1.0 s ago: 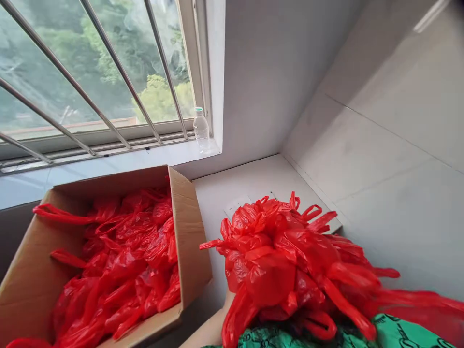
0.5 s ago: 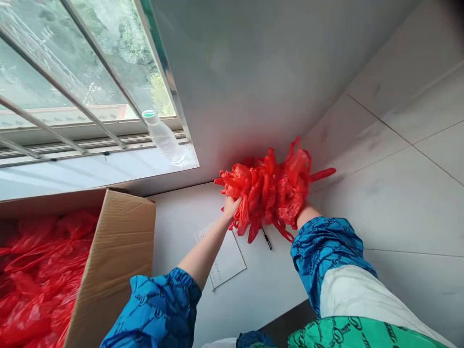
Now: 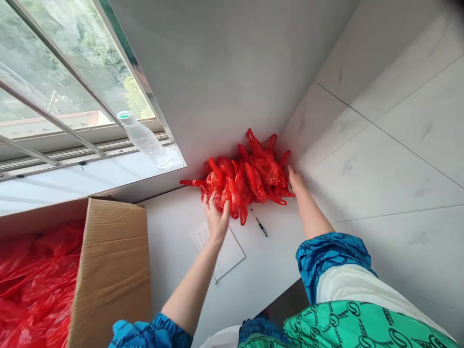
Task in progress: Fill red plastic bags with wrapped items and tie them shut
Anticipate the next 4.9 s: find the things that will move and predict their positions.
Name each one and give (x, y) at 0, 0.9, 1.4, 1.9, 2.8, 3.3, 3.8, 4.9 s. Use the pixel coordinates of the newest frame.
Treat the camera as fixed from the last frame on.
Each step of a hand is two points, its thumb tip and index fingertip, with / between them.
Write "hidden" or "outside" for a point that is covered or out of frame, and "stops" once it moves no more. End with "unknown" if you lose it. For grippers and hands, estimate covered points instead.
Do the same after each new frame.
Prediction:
red plastic bag with wrapped items: hidden (261, 209) (261, 209) (261, 209) (259, 229) (227, 272) (225, 258) (226, 264)
left hand: (228, 202)/(216, 193) (243, 314)/(248, 314) (245, 316)/(251, 314) (241, 305)/(245, 301) (212, 258)/(201, 243) (194, 282)/(189, 268) (217, 272)/(216, 269) (226, 274)/(225, 269)

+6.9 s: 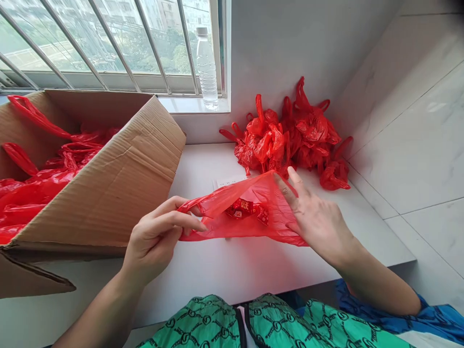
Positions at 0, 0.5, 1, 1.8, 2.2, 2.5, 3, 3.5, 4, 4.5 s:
red plastic bag with wrapped items: (243, 211) (233, 197) (236, 232) (239, 209) (241, 208) (241, 210) (239, 212) (238, 217) (236, 217) (239, 222)
right hand: (286, 208)/(274, 176) (298, 171)/(272, 132) (331, 243)/(324, 233) (226, 188)/(233, 154) (245, 165)/(240, 173) (249, 172)/(240, 177) (250, 200)/(251, 201) (275, 222)/(274, 196) (233, 215)/(235, 190) (238, 217)/(236, 204)

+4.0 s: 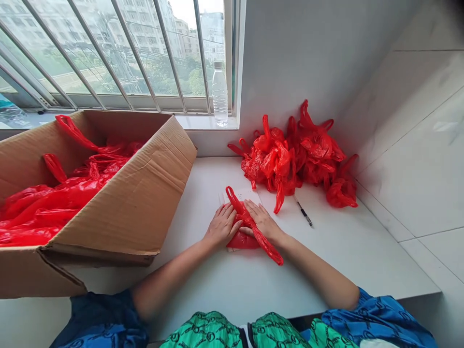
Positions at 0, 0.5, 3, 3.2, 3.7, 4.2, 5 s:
red plastic bag with wrapped items: hidden hidden (282, 173) (284, 170) (284, 195) (252, 219) (246, 214)
left hand: (241, 221)/(240, 212) (238, 225)/(239, 220) (233, 261)/(242, 259) (246, 252)/(255, 246) (235, 242)/(249, 235) (231, 210)/(235, 206) (229, 210)/(231, 194)
right hand: (241, 228)/(243, 202) (245, 230)/(244, 217) (288, 183)/(291, 184) (279, 179)/(286, 171) (298, 187)/(289, 179) (260, 215)/(264, 216) (274, 211)/(271, 203)

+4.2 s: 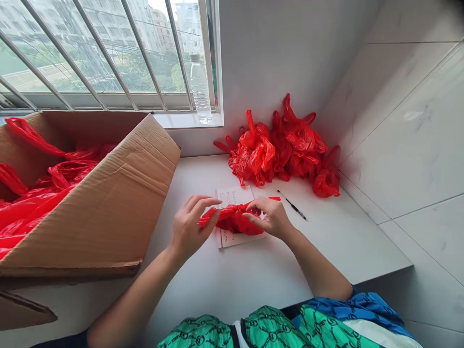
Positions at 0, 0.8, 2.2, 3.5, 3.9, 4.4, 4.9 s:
left hand: (216, 212)/(220, 207) (215, 211)/(216, 195) (218, 230)/(226, 231) (222, 232)/(220, 211) (240, 221)/(236, 215) (240, 217)/(239, 220) (227, 218)/(229, 209)
right hand: (246, 214)/(251, 214) (260, 209)/(257, 201) (250, 221)/(249, 217) (250, 233)/(247, 207) (245, 221)/(247, 216) (244, 225)/(247, 221) (250, 216)/(249, 203)

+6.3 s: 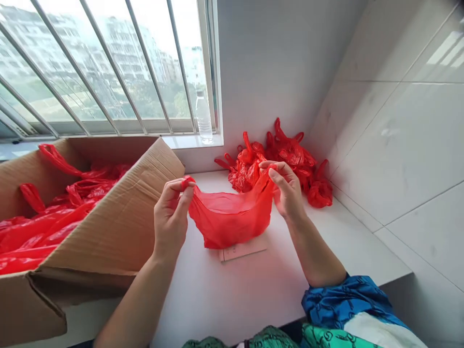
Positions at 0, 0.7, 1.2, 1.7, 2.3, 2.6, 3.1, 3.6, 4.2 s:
red plastic bag with wrapped items: (232, 217) (233, 226) (233, 226) (232, 225) (230, 232) (234, 238) (232, 240) (232, 240) (232, 237)
left hand: (191, 191)/(194, 189) (231, 202)/(231, 193) (228, 192)/(229, 190) (223, 187)/(231, 188) (199, 216)/(194, 205) (233, 227)/(235, 209) (232, 231)/(231, 215) (231, 231)/(231, 216) (229, 235)/(225, 212)
right hand: (271, 172)/(265, 172) (235, 188)/(226, 186) (236, 202)/(231, 203) (237, 202)/(241, 202) (267, 234)/(264, 215) (232, 239)/(234, 207) (232, 239)/(231, 215) (231, 240)/(231, 217) (241, 234)/(237, 231)

